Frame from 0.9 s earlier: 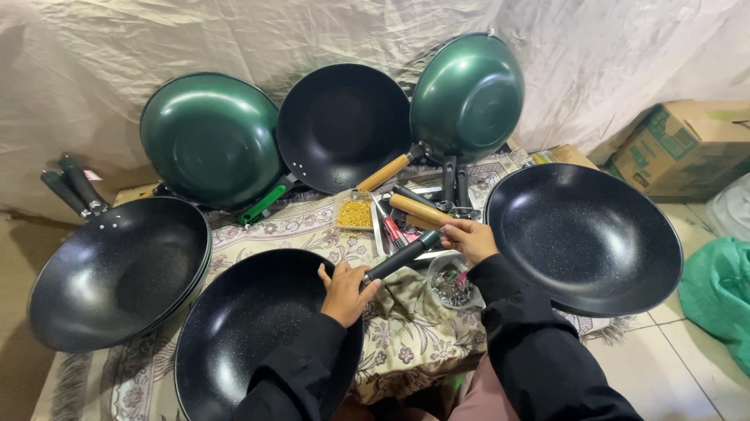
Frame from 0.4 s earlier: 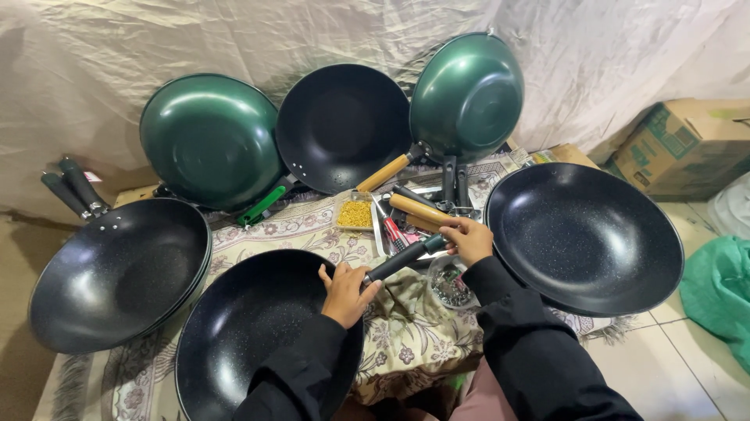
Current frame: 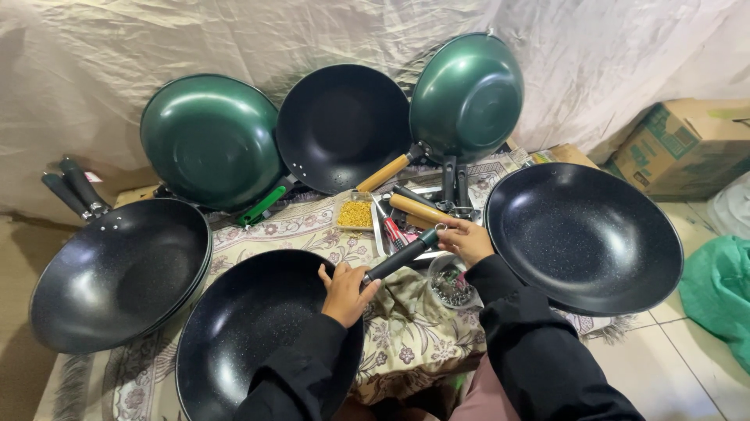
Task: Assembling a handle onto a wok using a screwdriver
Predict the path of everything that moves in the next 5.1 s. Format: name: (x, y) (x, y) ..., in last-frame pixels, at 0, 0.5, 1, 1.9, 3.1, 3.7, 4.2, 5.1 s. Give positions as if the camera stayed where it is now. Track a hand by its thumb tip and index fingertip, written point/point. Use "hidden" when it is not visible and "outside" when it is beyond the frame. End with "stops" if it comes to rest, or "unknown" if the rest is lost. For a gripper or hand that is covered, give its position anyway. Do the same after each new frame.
right hand: (437, 233)/(443, 221) (433, 231)/(438, 217) (432, 233)/(433, 221) (443, 228)/(439, 219) (450, 220)/(440, 221) (449, 233)/(443, 210) stops

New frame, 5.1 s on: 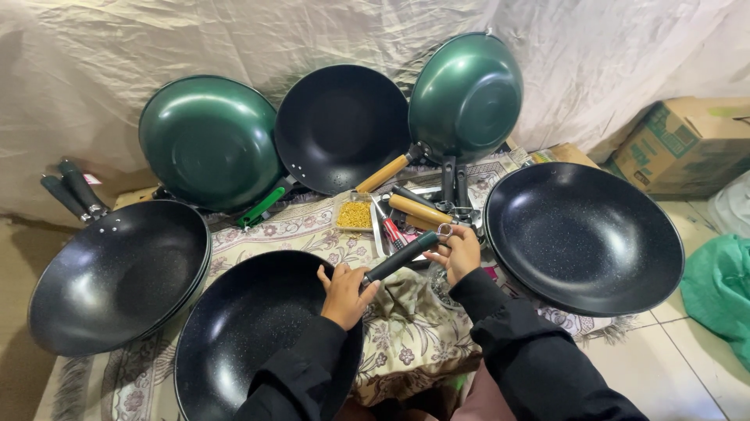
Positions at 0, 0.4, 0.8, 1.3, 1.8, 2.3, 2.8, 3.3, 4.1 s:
right hand: (449, 237)/(448, 224) (441, 233)/(449, 228) (442, 225)/(451, 226) (455, 221)/(446, 230) (449, 221)/(454, 227) (456, 222)/(454, 228) (448, 225)/(450, 226) (454, 224)/(449, 228) (445, 229)/(445, 227)

